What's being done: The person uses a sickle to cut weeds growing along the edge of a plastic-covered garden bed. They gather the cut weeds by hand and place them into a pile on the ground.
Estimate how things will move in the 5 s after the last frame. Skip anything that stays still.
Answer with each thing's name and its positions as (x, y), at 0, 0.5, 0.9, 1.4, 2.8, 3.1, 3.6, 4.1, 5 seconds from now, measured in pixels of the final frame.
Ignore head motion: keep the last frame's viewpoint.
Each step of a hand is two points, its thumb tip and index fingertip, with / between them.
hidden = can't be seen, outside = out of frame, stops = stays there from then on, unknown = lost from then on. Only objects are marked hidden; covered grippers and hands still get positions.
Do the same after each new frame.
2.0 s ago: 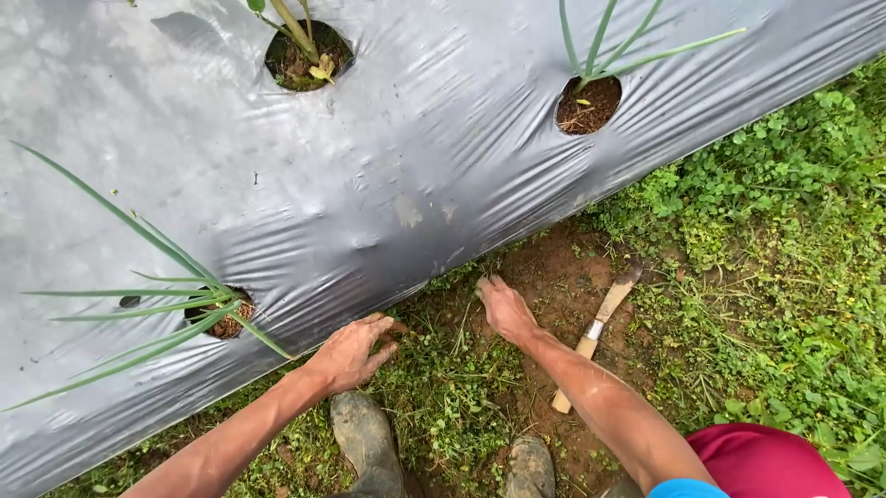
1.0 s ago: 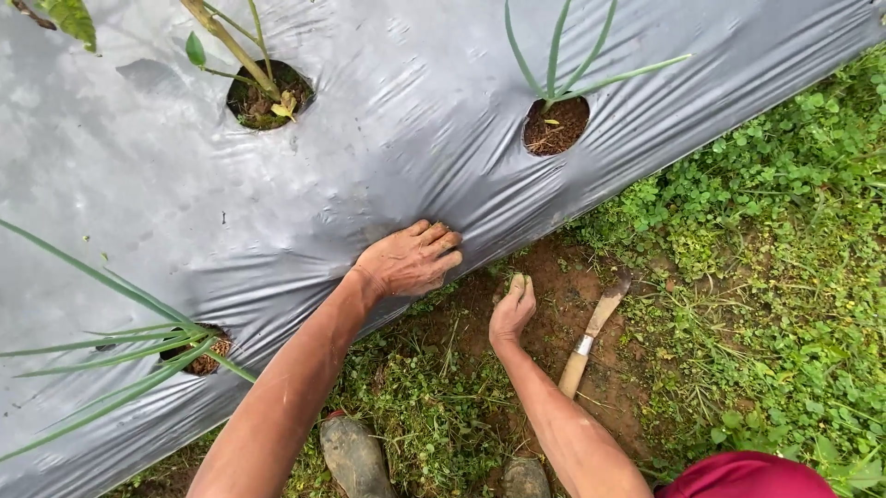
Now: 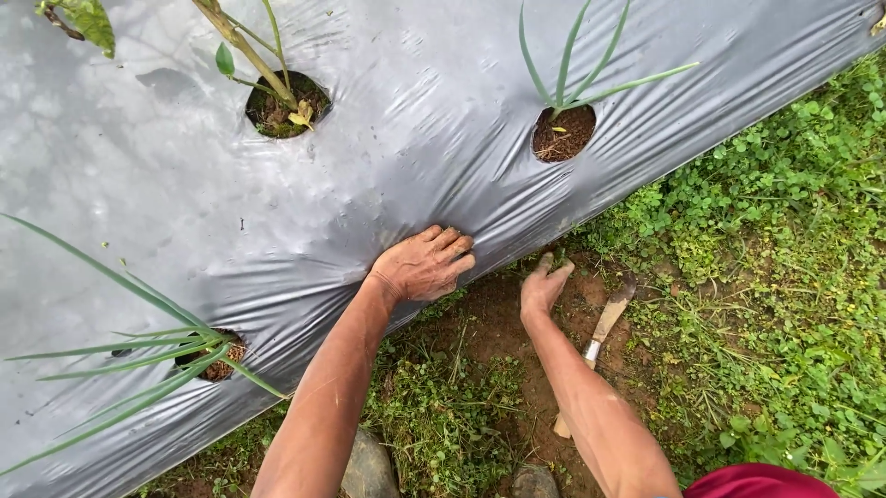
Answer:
bunch of cut green weeds: (443, 408) (443, 408) (443, 408) (436, 437) (372, 423) (372, 417) (357, 407) (394, 383) (396, 373)
left hand: (458, 278)/(477, 254) (462, 361)/(456, 335) (449, 458)/(413, 420) (435, 492)/(403, 442) outside/(322, 450) outside/(325, 427) (338, 492)/(301, 428) outside/(313, 440) outside/(314, 439)
right hand: (547, 260)/(559, 263) (490, 367)/(481, 360) (479, 347)/(478, 338) (428, 442)/(453, 396) (387, 457)/(402, 390) (383, 459)/(389, 392) (357, 454)/(370, 400) (437, 392)/(448, 383) (420, 351)/(448, 314)

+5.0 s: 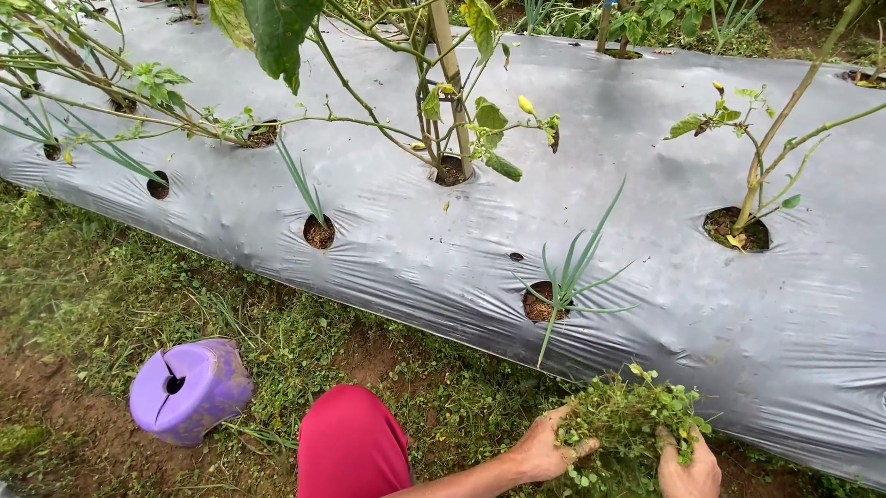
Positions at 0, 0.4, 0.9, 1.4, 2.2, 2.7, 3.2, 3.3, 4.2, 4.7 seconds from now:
bunch of cut green weeds: (627, 422) (589, 412) (634, 432) (594, 412) (657, 449) (609, 423) (645, 448) (622, 437) (627, 430) (631, 434)
left hand: (599, 447)/(574, 400) (590, 446)/(564, 398) (618, 474)/(582, 421) (601, 443)/(560, 395) (629, 481)/(588, 432) (605, 474)/(564, 422) (620, 463)/(580, 407) (606, 473)/(580, 405) (620, 483)/(586, 425) (614, 456)/(567, 400)
right hand: (663, 427)/(694, 426) (599, 448)/(611, 422) (679, 449)/(704, 428) (600, 457)/(611, 415) (719, 465)/(753, 465) (616, 425)/(649, 415) (688, 441)/(680, 432) (654, 437)/(631, 427) (648, 416)/(652, 436) (660, 418)/(698, 450)

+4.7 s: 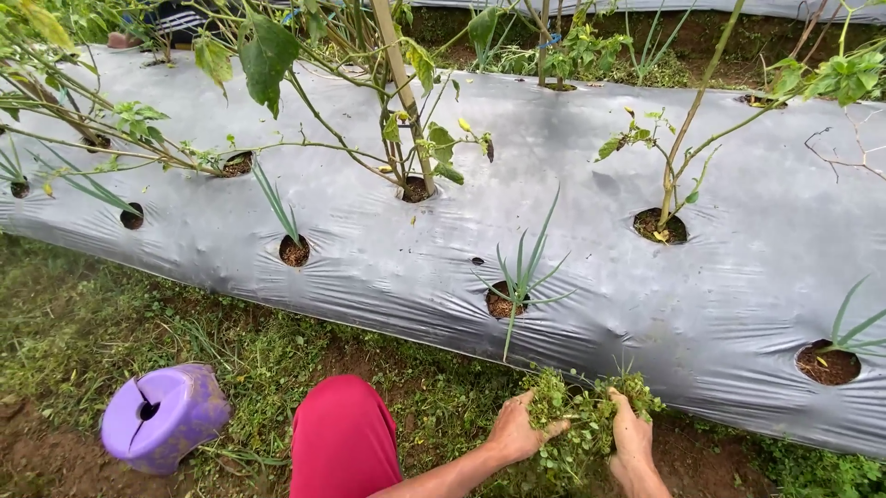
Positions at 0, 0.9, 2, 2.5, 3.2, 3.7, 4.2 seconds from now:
bunch of cut green weeds: (587, 411) (600, 408) (601, 408) (605, 406) (620, 424) (554, 455) (554, 455)
left hand: (571, 427)/(531, 387) (538, 421)/(508, 403) (579, 435)/(564, 417) (573, 436)/(560, 423) (604, 445)/(591, 426) (598, 444)/(591, 423) (593, 438)/(589, 406)
right hand: (607, 390)/(644, 419) (627, 422)/(652, 417) (600, 403)/(634, 420) (603, 406)/(639, 417) (640, 410)/(664, 425) outside outside

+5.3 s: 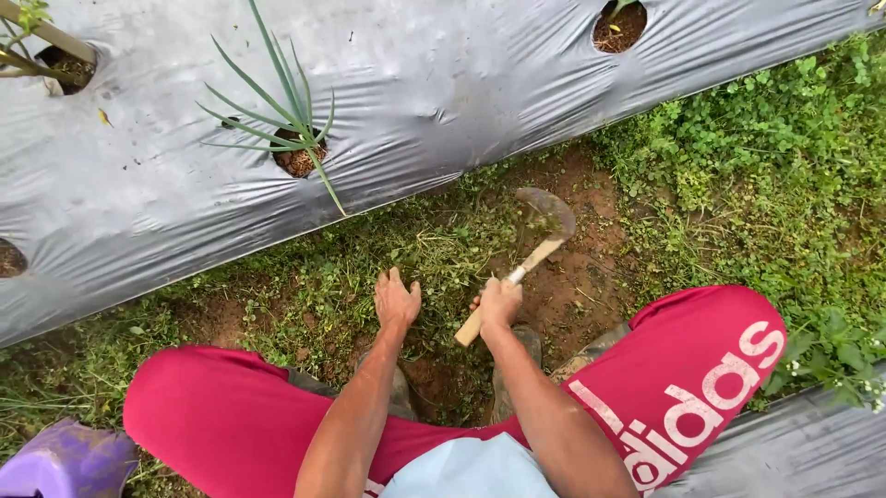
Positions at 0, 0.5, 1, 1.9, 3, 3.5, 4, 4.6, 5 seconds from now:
sickle with wooden handle: (523, 268) (571, 241) stops
bunch of cut green weeds: (446, 249) (446, 249) (409, 278) (423, 227) (411, 220) (403, 219) (419, 232) (505, 222) (505, 222)
left hand: (416, 284)/(395, 271) (412, 289)/(358, 281) (423, 301)/(382, 299) (388, 247)/(341, 246) (401, 262)/(353, 262) (401, 245)/(356, 240) (417, 263)/(378, 239) (510, 204)/(505, 178) (533, 190)/(536, 168)
right hand: (491, 283)/(499, 283) (526, 214)/(563, 189) (418, 277)/(438, 268) (450, 198)/(465, 183) (446, 230)/(453, 198) (430, 224)/(443, 197) (509, 211)/(523, 190) (627, 133)/(640, 114) (601, 172)/(596, 173)

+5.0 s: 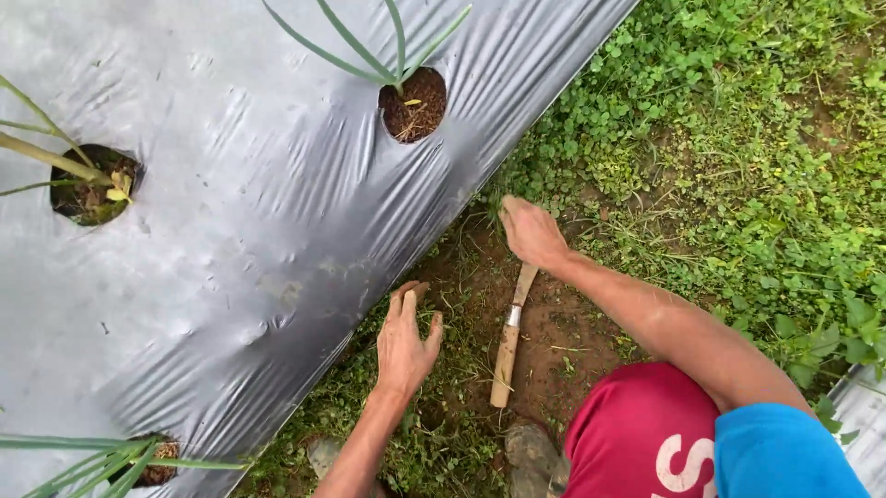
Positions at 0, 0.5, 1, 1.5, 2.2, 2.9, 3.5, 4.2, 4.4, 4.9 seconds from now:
sickle with wooden handle: (516, 307) (516, 307) (516, 307) (516, 307) (516, 307) (516, 307) (516, 307) (517, 305) (540, 290) (555, 261)
left hand: (436, 321)/(427, 288) (498, 298)/(491, 272) (475, 306)/(477, 281) (458, 311)/(458, 288) (445, 315)/(448, 293) (443, 313)/(448, 293) (442, 321)/(445, 298) (465, 273)/(462, 274) (449, 297)/(448, 300) (444, 336)/(442, 332)
right hand: (507, 219)/(504, 219) (490, 202)/(515, 168) (505, 260)/(505, 249) (530, 197)/(519, 176) (539, 213)/(526, 176) (602, 217)/(604, 203) (596, 210)/(600, 181) (497, 345)/(520, 333) (523, 329)/(533, 312) (538, 288)/(538, 282)

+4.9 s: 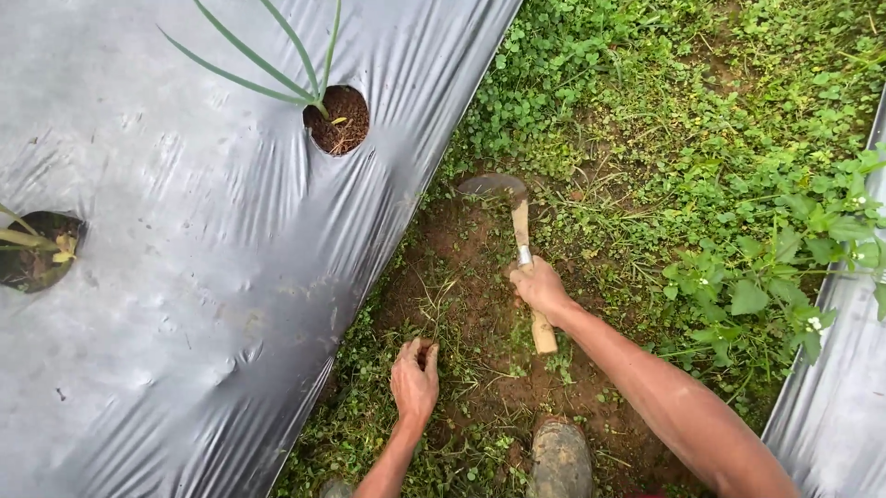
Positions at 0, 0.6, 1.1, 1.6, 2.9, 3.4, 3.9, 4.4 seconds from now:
sickle with wooden handle: (523, 248) (527, 309) (546, 314) (630, 273) (552, 328) (549, 342) (608, 302) (589, 320)
left hand: (433, 348)/(432, 347) (422, 336)/(424, 327) (438, 341)/(442, 330) (462, 341)/(467, 332) (471, 344)/(476, 335) (465, 342)/(470, 331) (470, 352)/(475, 338) (470, 348)/(476, 337)
right hand: (512, 275)/(512, 271) (518, 341)/(524, 333) (533, 342)/(533, 338) (599, 288)/(603, 285) (543, 368)/(550, 354) (539, 380)/(546, 370) (580, 324)/(585, 319) (566, 351)/(582, 343)

